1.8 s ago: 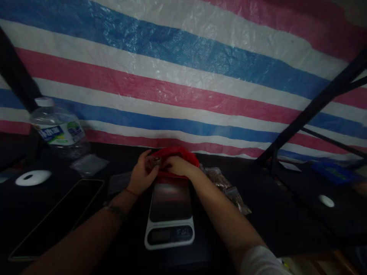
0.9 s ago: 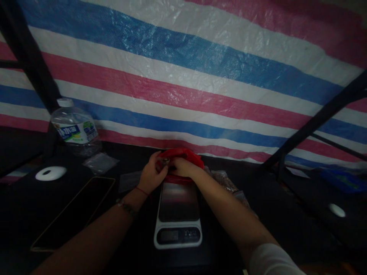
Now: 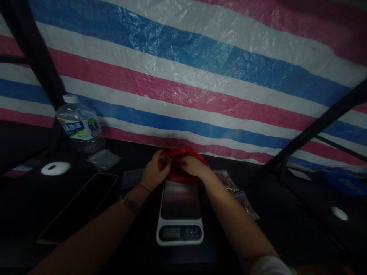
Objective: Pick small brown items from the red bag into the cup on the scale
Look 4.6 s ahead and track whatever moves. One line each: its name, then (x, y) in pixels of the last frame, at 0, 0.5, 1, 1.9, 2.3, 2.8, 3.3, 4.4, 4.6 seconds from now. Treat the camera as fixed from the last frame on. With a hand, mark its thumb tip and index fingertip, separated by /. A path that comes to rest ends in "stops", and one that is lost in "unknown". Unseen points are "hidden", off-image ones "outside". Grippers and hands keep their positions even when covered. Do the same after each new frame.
right hand: (182, 164)/(178, 166) (195, 158)/(191, 157) (195, 163)/(193, 161) (175, 168)/(170, 165) (179, 168)/(173, 166) (174, 169)/(170, 167) (177, 168)/(173, 168) (177, 167)/(174, 166) (177, 168)/(174, 164)

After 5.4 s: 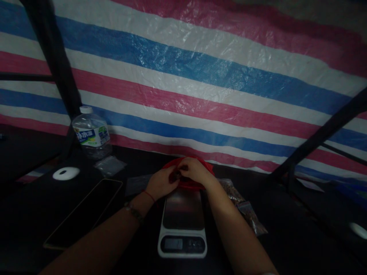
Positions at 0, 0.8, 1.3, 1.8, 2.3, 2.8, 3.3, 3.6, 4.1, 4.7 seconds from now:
small clear plastic cup: (174, 175) (173, 172) (171, 169) (171, 168) (171, 169) (171, 169) (172, 170) stops
left hand: (178, 180)/(179, 170) (177, 176)/(177, 164) (175, 172)/(170, 158) (174, 173)/(170, 158) (174, 173)/(171, 159) (174, 173)/(171, 159) (174, 174)/(173, 161) (175, 175)/(176, 162) stops
right hand: (182, 171)/(177, 171) (185, 164)/(177, 164) (177, 169)/(173, 163) (183, 163)/(178, 162) (190, 176)/(187, 174) (190, 178)/(188, 176) (189, 173)/(187, 174) (188, 169)/(183, 168) (179, 167)/(174, 167) (187, 158)/(180, 153)

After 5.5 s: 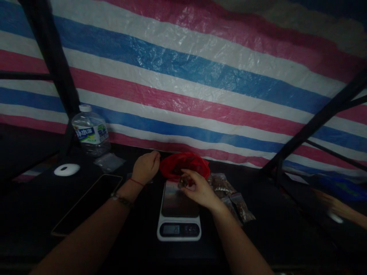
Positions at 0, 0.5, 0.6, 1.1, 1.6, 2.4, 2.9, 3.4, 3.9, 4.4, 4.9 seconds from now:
small clear plastic cup: (185, 182) (181, 190) (181, 190) (181, 190) (181, 190) (181, 189) (191, 174) (188, 179) (190, 176) (193, 173) (183, 188)
small clear plastic container: hidden (151, 173) (150, 174) (159, 156) (163, 161) (170, 168) (177, 179) (179, 180) (179, 178) (174, 179) (158, 162)
left hand: (159, 157)/(160, 159) (154, 185)/(151, 173) (153, 186)/(149, 174) (166, 162)/(160, 150) (186, 182)/(186, 163) (177, 176)/(173, 156) (183, 185)/(179, 178) (186, 189)/(185, 176) (185, 186)/(185, 171) (180, 189)/(183, 170) (165, 163)/(158, 151)
right hand: (184, 187)/(181, 170) (187, 185)/(186, 171) (190, 181)/(188, 170) (201, 175)/(197, 167) (181, 174)/(179, 179) (180, 198)/(178, 182) (188, 181)/(189, 166) (186, 183)/(182, 173) (188, 182)/(187, 166) (192, 180)/(191, 166) (182, 196)/(178, 182)

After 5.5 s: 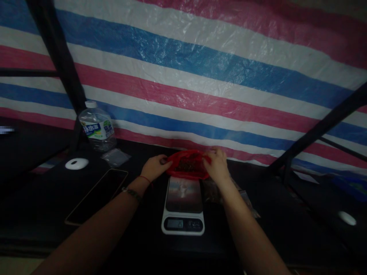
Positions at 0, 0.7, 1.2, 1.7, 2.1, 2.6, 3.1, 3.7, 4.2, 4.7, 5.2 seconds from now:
small clear plastic cup: (183, 186) (183, 186) (183, 186) (183, 186) (183, 186) (181, 183) (180, 181) (178, 174) (168, 163) stops
left hand: (172, 162)/(168, 160) (169, 156)/(169, 158) (169, 160)/(169, 162) (168, 161)/(168, 163) (168, 160)/(168, 162) (182, 190)/(184, 178) (185, 184)/(180, 181) (184, 177)/(177, 174) (174, 165)/(173, 160) stops
right hand: (203, 160)/(201, 157) (203, 156)/(201, 154) (185, 168)/(177, 168) (185, 169)/(179, 168) (185, 166)/(180, 166) (187, 167)/(182, 167) (186, 177)/(181, 179) (186, 170)/(180, 173) (189, 167)/(185, 167) (188, 172)/(184, 171) (190, 170)/(186, 171)

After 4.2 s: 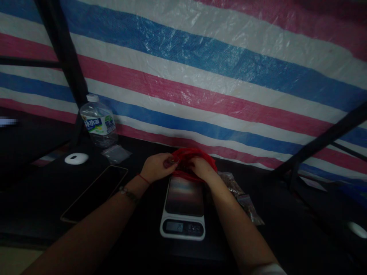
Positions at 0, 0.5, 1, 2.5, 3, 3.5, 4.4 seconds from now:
small clear plastic cup: (169, 162) (169, 163) (170, 163) (178, 170) (178, 168) (171, 163) (174, 165)
left hand: (176, 165)/(175, 160) (176, 165)/(174, 162) (176, 165)/(175, 161) (183, 174)/(179, 170) (182, 173)/(180, 167) (177, 165)/(176, 161) (180, 167)/(177, 163)
right hand: (191, 167)/(186, 167) (189, 173)/(185, 171) (192, 170)/(187, 171) (188, 166)/(184, 166) (194, 159)/(183, 157) (191, 169)/(183, 164) (192, 169)/(187, 171)

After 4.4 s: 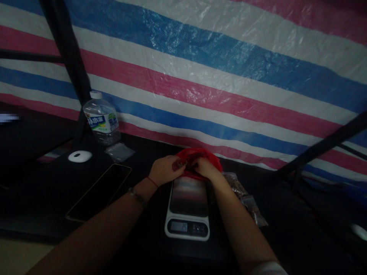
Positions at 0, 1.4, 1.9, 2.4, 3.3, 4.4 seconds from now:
right hand: (196, 168)/(190, 170) (186, 167)/(183, 168) (189, 168)/(183, 164) (192, 166)/(185, 165) (195, 168)/(188, 167) (185, 165)/(180, 163)

